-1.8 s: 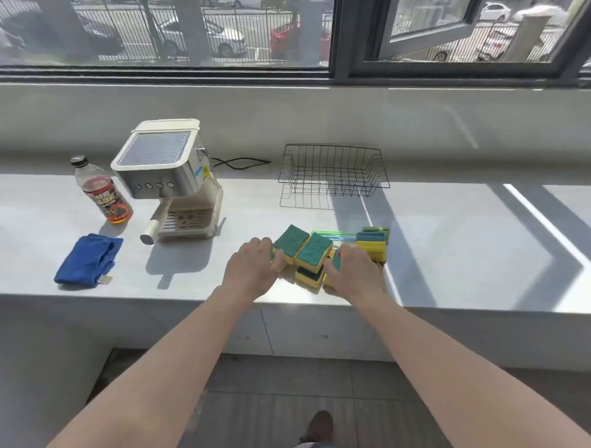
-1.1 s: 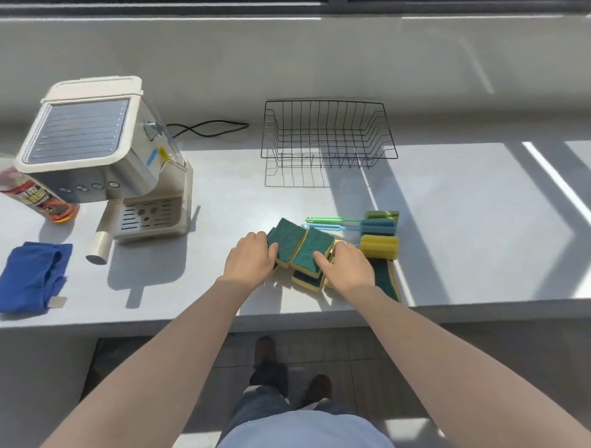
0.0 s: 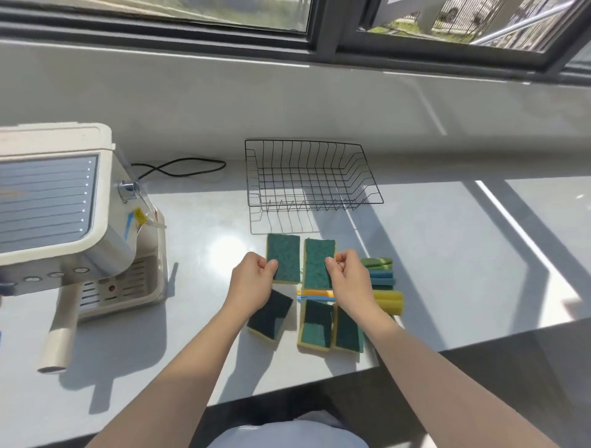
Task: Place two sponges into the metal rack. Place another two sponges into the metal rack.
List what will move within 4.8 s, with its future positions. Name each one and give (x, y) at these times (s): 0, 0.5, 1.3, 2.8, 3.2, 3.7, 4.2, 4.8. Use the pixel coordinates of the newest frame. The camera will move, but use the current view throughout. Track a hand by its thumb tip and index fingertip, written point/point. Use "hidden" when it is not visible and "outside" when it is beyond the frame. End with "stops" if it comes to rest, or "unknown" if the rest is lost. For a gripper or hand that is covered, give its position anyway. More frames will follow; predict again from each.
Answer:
green and yellow sponge: (284, 258) (303, 197) (289, 164) (269, 170) stops
green and yellow sponge: (319, 263) (330, 198) (310, 168) (289, 174) (289, 169) stops
green and yellow sponge: (316, 325) (316, 325) (316, 325) (316, 325) (316, 325) (316, 325) (310, 325) (301, 317)
left hand: (271, 259)/(265, 270) (294, 199)/(290, 210) (278, 164)/(279, 169) (272, 181)/(253, 162) (265, 195)/(245, 180) (272, 293)/(257, 286) (270, 307)/(254, 314) (263, 309)/(251, 320)
right hand: (329, 257)/(333, 264) (342, 189)/(344, 194) (320, 157)/(321, 161) (299, 162)/(299, 168) (313, 170)/(313, 176) (316, 275)/(325, 276) (304, 315)/(329, 300) (303, 306)/(318, 304)

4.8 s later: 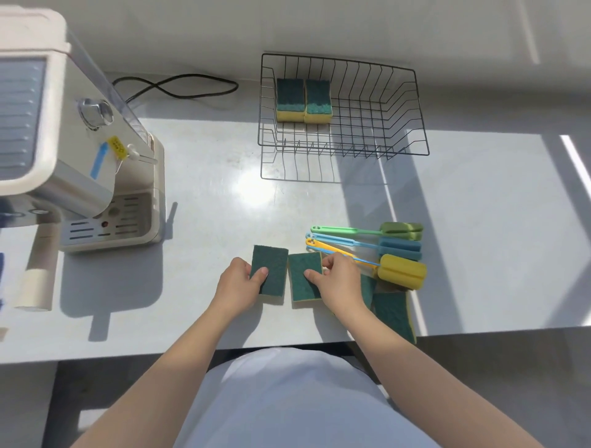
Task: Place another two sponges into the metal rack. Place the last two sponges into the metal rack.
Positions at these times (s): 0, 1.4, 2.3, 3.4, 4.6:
green and yellow sponge: (270, 271) (362, 90) (348, 97) (344, 100) (344, 100)
green and yellow sponge: (306, 277) (390, 96) (372, 100) stops
left hand: (262, 267)/(248, 277) (351, 87)/(347, 95) (336, 116)/(334, 92) (344, 115)/(340, 92) (350, 189)/(332, 174)
right hand: (307, 270)/(325, 271) (402, 81)/(405, 86) (381, 98)/(387, 91) (389, 119)/(375, 102) (412, 190)/(425, 175)

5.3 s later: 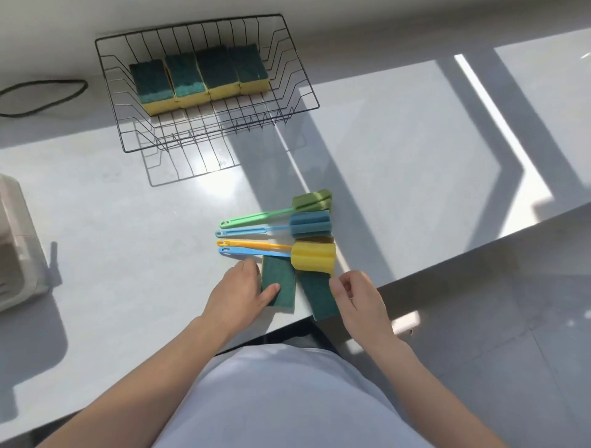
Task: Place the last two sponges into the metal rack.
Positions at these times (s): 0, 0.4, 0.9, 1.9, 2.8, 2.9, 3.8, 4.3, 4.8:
green and yellow sponge: (278, 283) (277, 282) (245, 289) (194, 121) (149, 62) (148, 66) (142, 63) stops
green and yellow sponge: (319, 295) (314, 297) (356, 298) (246, 103) (182, 56) (182, 60) stops
left hand: (276, 282)/(256, 281) (273, 284)/(256, 289) (240, 290)/(222, 296) (184, 118)/(170, 134) (130, 56)/(126, 67) (130, 59)/(124, 71) (156, 81)/(133, 52) (177, 113)/(155, 84) (267, 241)/(259, 226)
right hand: (334, 279)/(340, 292) (317, 293)/(332, 293) (360, 291)/(375, 298) (248, 91)/(265, 99) (180, 40)/(197, 50) (179, 45)/(196, 55) (187, 75)/(184, 50) (235, 101)/(239, 77) (315, 230)/(321, 211)

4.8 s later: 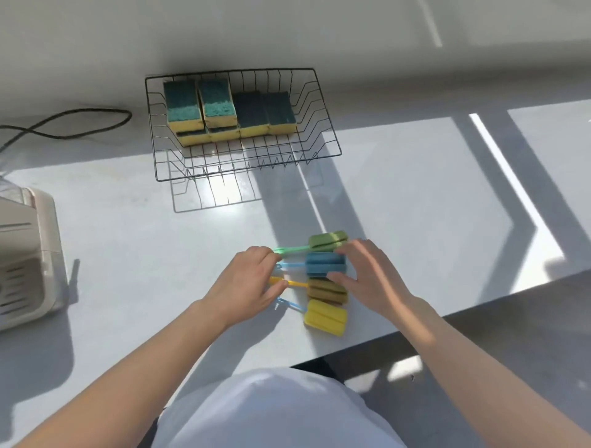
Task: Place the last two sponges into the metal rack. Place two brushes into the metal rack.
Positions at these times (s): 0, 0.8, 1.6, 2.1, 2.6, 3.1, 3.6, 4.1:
blue sponge brush: (307, 265) (309, 253) (291, 184) (265, 136) (278, 140) (271, 139) stops
yellow sponge brush with blue handle: (305, 311) (305, 312) (260, 239) (239, 161) (241, 145) (265, 150) (284, 150) (284, 152)
left hand: (285, 281)/(277, 264) (309, 335)/(318, 306) (276, 248)/(277, 223) (257, 164)/(253, 140) (258, 144)/(252, 125) (282, 149)/(277, 139) (298, 151)/(293, 139) (294, 151)/(286, 143)
right hand: (331, 273)/(338, 255) (341, 266)/(347, 250) (327, 191)/(332, 178) (294, 133)/(299, 121) (294, 139)/(298, 128) (301, 132)/(303, 123) (307, 147)/(311, 137) (308, 151)/(312, 139)

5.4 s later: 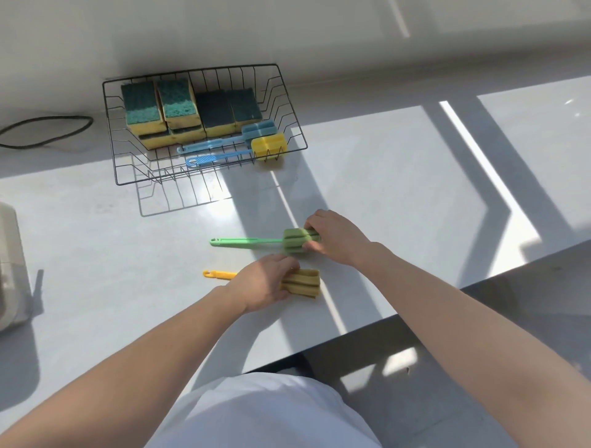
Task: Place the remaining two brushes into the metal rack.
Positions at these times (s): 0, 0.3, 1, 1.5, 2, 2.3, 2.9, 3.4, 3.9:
green sponge brush: (273, 241) (277, 232) (238, 137) (256, 119) (243, 124) (247, 120) (241, 123) (241, 128) (241, 120)
brown sponge brush with orange handle: (277, 280) (269, 275) (238, 184) (226, 132) (249, 142) (256, 145) (254, 144) (255, 145) (254, 137)
left hand: (288, 294)/(294, 268) (281, 284)/(285, 263) (252, 189)/(255, 178) (239, 134)/(240, 119) (262, 140)/(262, 125) (268, 143)/(264, 127) (267, 135)/(251, 109) (268, 141)/(255, 115) (262, 133)/(241, 106)
right hand: (304, 245)/(309, 233) (309, 230)/(314, 223) (275, 128)/(279, 118) (266, 119)/(267, 111) (276, 118)/(270, 112) (274, 119)/(273, 114) (278, 131)/(274, 108) (276, 139)/(273, 112) (277, 132)/(279, 102)

